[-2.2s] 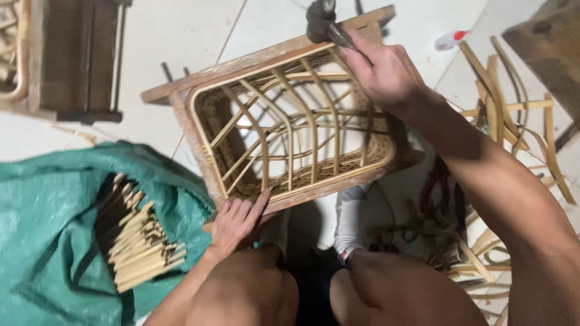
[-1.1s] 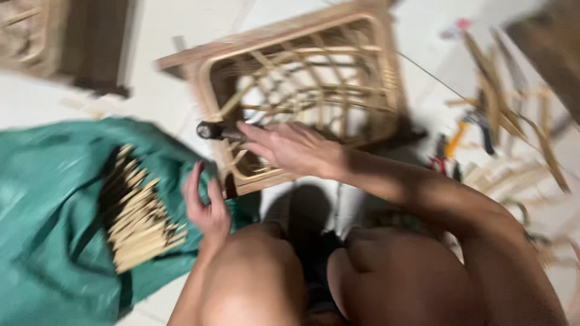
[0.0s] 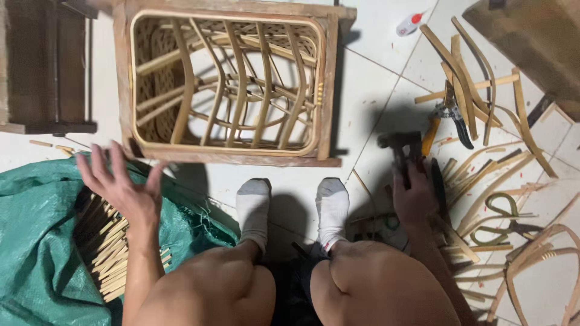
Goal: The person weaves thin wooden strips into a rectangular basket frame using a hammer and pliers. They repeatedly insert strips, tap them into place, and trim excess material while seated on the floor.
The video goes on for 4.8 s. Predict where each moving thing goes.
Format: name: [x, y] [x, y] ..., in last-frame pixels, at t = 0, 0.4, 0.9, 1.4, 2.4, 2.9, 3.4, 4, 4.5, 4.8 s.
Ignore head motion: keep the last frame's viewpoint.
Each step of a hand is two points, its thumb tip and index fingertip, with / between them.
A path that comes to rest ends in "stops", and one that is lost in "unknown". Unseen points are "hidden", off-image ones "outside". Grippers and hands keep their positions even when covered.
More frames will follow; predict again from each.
wooden mold frame with woven basket: [227, 83] [198, 84] [195, 80] [221, 60] [212, 59] [212, 66] [226, 71] [224, 62] [218, 79] [220, 80]
ball-peen hammer: [401, 161] [361, 167] [356, 154] stops
small glue bottle with red cap: [410, 24] [410, 24] [410, 24] [410, 24] [410, 24] outside outside [328, 9] [354, 60] [357, 56]
left hand: [169, 165]/[116, 146] [175, 161]/[156, 151] [170, 144]/[136, 135] [160, 86]/[146, 67] [169, 159]/[162, 143] [169, 158]/[170, 149] [188, 162]/[189, 157] [191, 161]/[174, 145] [181, 161]/[181, 157] [189, 159]/[185, 153]
right hand: [395, 172]/[409, 159] [359, 152]/[363, 151] [297, 15]/[302, 14] [335, 143]/[336, 145] [373, 6]/outside [381, 2]/outside [272, 10]/outside [328, 21]/[338, 8] [359, 77]/[374, 61] [384, 161]/[389, 157]

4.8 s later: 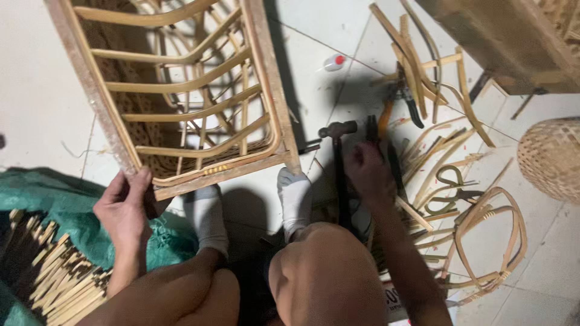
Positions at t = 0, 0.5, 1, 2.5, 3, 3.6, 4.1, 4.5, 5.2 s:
wooden mold frame with woven basket: [177, 77] [178, 82] [192, 65] [175, 62] [180, 69] [179, 75] [188, 68] [179, 76] [175, 65]
red-handled pliers: [372, 134] [369, 145] [391, 122] [160, 150] [154, 147] [145, 162] [149, 157] [157, 126] [119, 138]
left hand: [144, 170]/[137, 163] [147, 171]/[142, 165] [151, 165]/[135, 148] [157, 158]/[136, 144] [151, 166]/[133, 142] [151, 160]/[131, 139] [141, 158]/[137, 139] [139, 155]/[125, 129] [137, 149]/[122, 125]
right hand: [351, 156]/[355, 151] [359, 169]/[379, 147] [392, 136]/[395, 139] [189, 159]/[195, 147] [196, 148]/[217, 147] [187, 155]/[190, 139] [186, 168]/[203, 138] [189, 135]/[226, 135] [171, 138]/[190, 146]

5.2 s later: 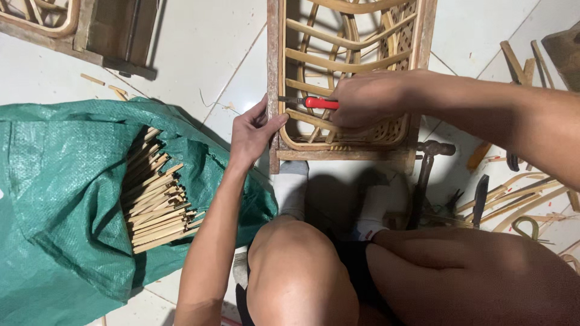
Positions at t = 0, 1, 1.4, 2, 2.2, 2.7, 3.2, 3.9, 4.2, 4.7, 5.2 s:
wooden mold frame with woven basket: [349, 59] [341, 64] [342, 56] [337, 44] [352, 34] [344, 38] [362, 83] [361, 93] [358, 99] stops
red-handled pliers: [314, 102] [451, 174] stops
knife with wooden handle: [479, 202] [479, 202] [479, 202] [479, 202] [479, 202] [479, 202] [476, 216] [496, 215] [448, 208] [457, 195] [478, 208]
left hand: [284, 117]/[272, 94] [273, 132]/[264, 121] [272, 127]/[269, 123] [274, 111]/[253, 82] [274, 90]/[290, 31] [304, 99]/[294, 68] [335, 165]/[319, 136] [342, 169]/[336, 147] [347, 175]/[350, 149] stops
right hand: [346, 116]/[358, 128] [444, 189]/[458, 192] [416, 191]/[434, 175] [396, 159]/[400, 142] [424, 116]/[445, 94] [425, 178]/[431, 176] [439, 211]/[457, 210] [470, 215]/[476, 210] [395, 201]/[407, 188] [397, 191]/[405, 182] [408, 198]/[416, 187]

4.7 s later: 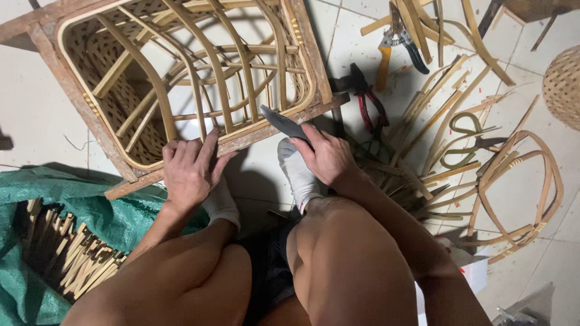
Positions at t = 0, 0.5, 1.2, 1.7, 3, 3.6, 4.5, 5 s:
wooden mold frame with woven basket: [186, 74] [183, 73] [172, 73] [174, 74] [167, 74] [154, 76] [159, 72] [159, 70]
knife with wooden handle: [290, 128] [306, 135] [311, 131] [296, 160] [237, 253] [193, 269] hidden [179, 205]
left hand: [231, 154]/[214, 130] [229, 154]/[211, 130] [198, 168]/[146, 143] [194, 166]/[144, 141] [187, 165]/[131, 136] [190, 167]/[136, 136] [185, 170]/[136, 141] [185, 170]/[140, 144]
right hand: [296, 143]/[303, 129] [304, 145]/[309, 129] [301, 137]/[296, 141] [291, 133]/[286, 141] [278, 136]/[273, 147] [276, 129]/[271, 141] [292, 150]/[298, 131] [283, 134]/[295, 115]

